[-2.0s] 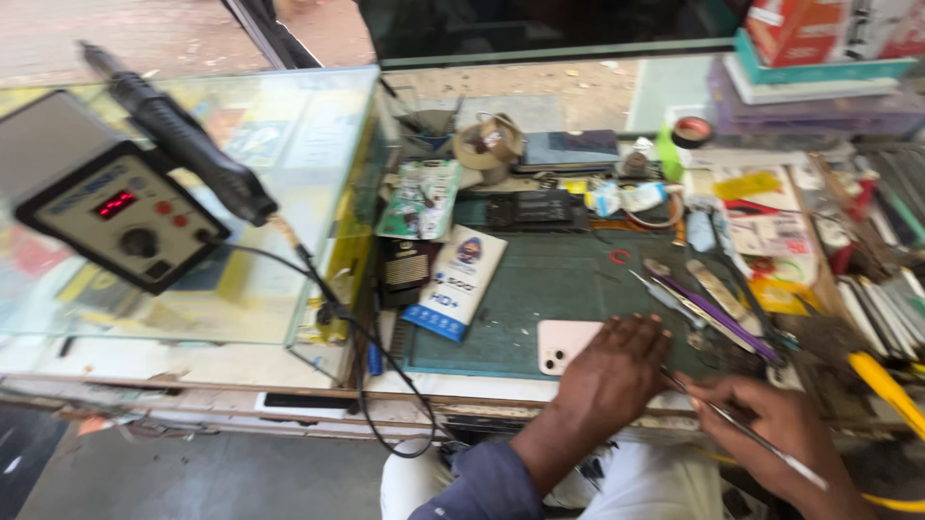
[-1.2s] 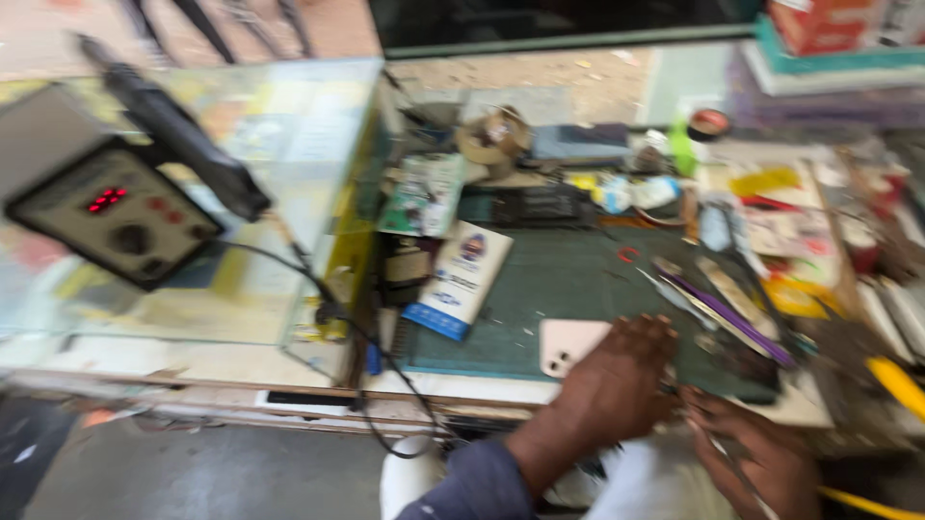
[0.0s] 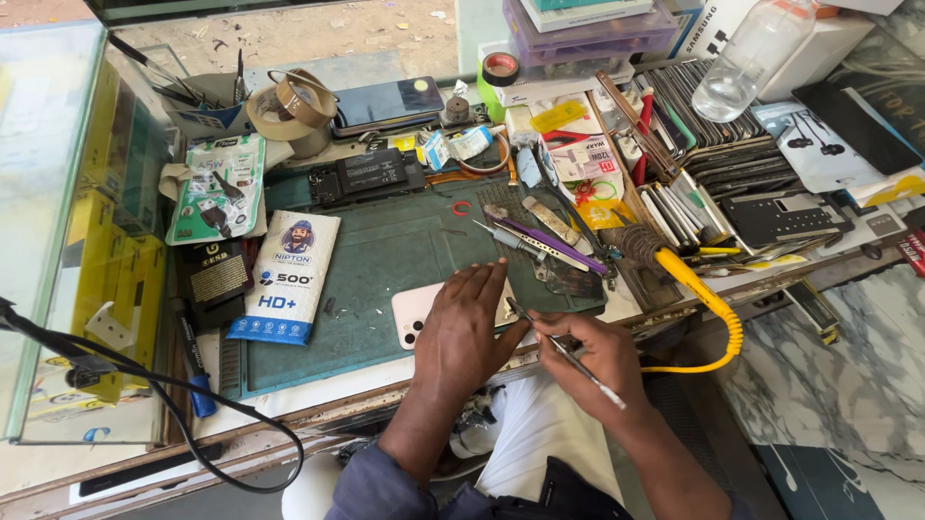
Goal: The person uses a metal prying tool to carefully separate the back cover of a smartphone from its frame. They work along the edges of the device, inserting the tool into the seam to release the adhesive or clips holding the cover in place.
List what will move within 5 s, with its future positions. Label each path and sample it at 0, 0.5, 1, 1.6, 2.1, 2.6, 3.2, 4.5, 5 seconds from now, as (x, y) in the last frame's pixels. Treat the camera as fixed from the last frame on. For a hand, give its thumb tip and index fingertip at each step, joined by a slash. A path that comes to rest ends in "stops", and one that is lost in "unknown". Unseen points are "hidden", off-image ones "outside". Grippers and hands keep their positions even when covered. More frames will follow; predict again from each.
thin metal prying tool: (571, 358) (570, 360) (569, 362) (569, 358) (559, 372) (600, 338) (610, 332) (604, 333) (571, 336)
right hand: (540, 344)/(539, 327) (539, 344)/(540, 330) (538, 347)/(542, 331) (539, 344)/(539, 326) (534, 349)/(538, 337) (570, 323)/(563, 309) (569, 320)/(567, 312) (555, 317)/(558, 318) (531, 313)/(549, 317)

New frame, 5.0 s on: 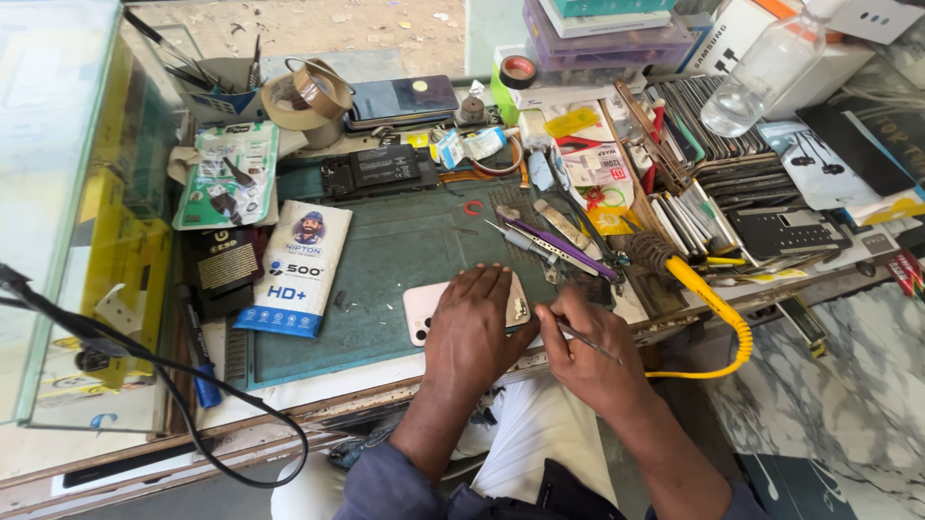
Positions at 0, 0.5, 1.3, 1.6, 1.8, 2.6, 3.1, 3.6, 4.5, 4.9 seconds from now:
thin metal prying tool: (578, 335) (603, 328) (605, 299) (607, 299) (607, 300) (598, 304) (601, 314) (601, 316) (596, 334) (596, 334)
right hand: (539, 311)/(557, 316) (556, 308)/(562, 313) (557, 295)/(564, 305) (562, 296)/(567, 305) (562, 297)/(569, 306) (566, 302)/(564, 304) (565, 313)/(561, 310) (560, 320)/(557, 314) (552, 328)/(564, 329) (551, 330)/(565, 332)

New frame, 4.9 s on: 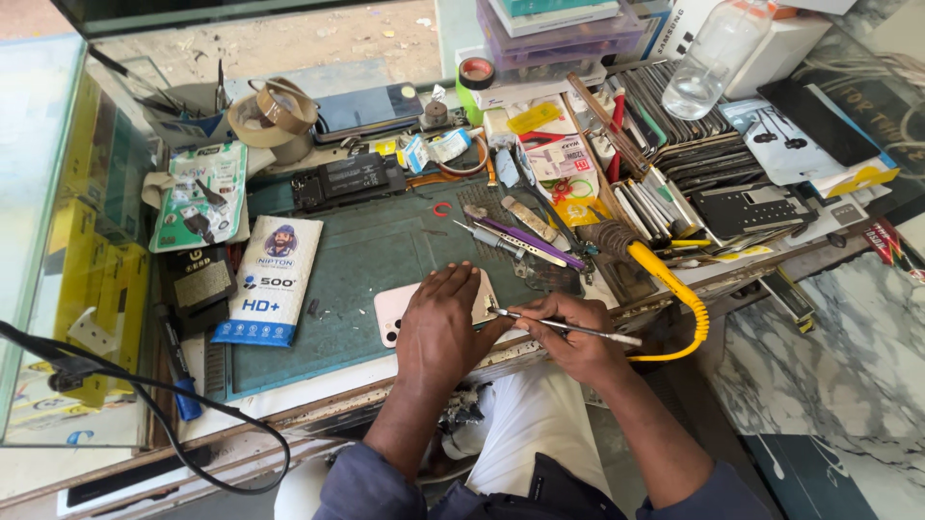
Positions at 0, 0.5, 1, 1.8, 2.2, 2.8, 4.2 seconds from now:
thin metal prying tool: (567, 325) (566, 324) (563, 349) (563, 337) (554, 350) stops

